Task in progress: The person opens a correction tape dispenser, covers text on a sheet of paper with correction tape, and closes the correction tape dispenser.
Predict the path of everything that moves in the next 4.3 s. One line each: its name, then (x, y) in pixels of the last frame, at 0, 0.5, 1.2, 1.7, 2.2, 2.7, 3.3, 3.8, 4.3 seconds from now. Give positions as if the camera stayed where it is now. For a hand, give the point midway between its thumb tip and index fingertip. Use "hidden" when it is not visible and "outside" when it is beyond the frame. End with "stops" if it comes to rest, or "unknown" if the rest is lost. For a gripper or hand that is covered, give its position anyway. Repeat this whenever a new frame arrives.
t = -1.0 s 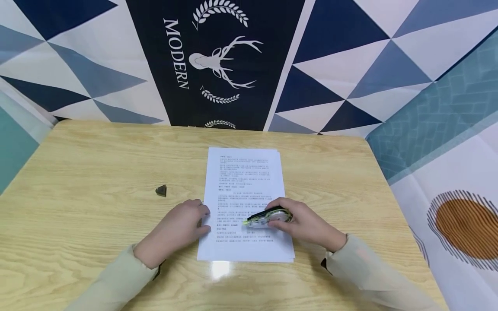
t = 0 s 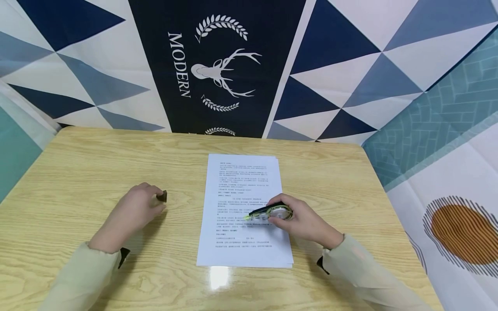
black and green correction tape dispenser: (270, 213) (269, 212) (269, 212) (270, 213) (269, 212) (269, 211) (267, 209) (266, 208) (262, 205)
small dark correction tape cap: (162, 196) (162, 196) (162, 196) (161, 195) (161, 195) (166, 194) (186, 199) (195, 202) (207, 205)
left hand: (171, 201) (168, 197) (169, 199) (170, 199) (170, 198) (175, 199) (194, 204) (203, 207) (214, 209)
right hand: (276, 214) (274, 212) (275, 213) (275, 215) (275, 214) (275, 211) (273, 207) (271, 206) (267, 203)

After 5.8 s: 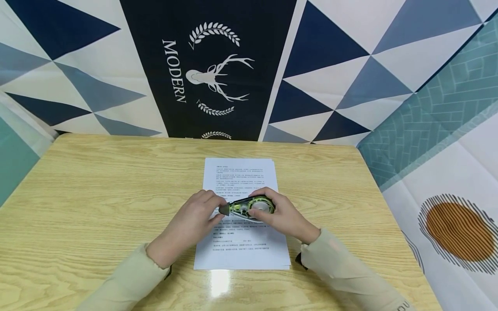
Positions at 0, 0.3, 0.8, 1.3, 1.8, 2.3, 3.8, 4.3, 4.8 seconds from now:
black and green correction tape dispenser: (251, 207) (250, 208) (252, 208) (251, 207) (250, 210) (249, 213) (284, 193) (295, 190) (299, 192)
small dark correction tape cap: (224, 209) (225, 210) (227, 210) (227, 207) (226, 210) (225, 212) (269, 178) (285, 175) (288, 176)
left hand: (232, 212) (233, 212) (236, 211) (236, 209) (236, 212) (234, 214) (218, 210) stops
right hand: (256, 205) (255, 205) (257, 205) (256, 203) (257, 207) (256, 210) (297, 187) (310, 185) (314, 187)

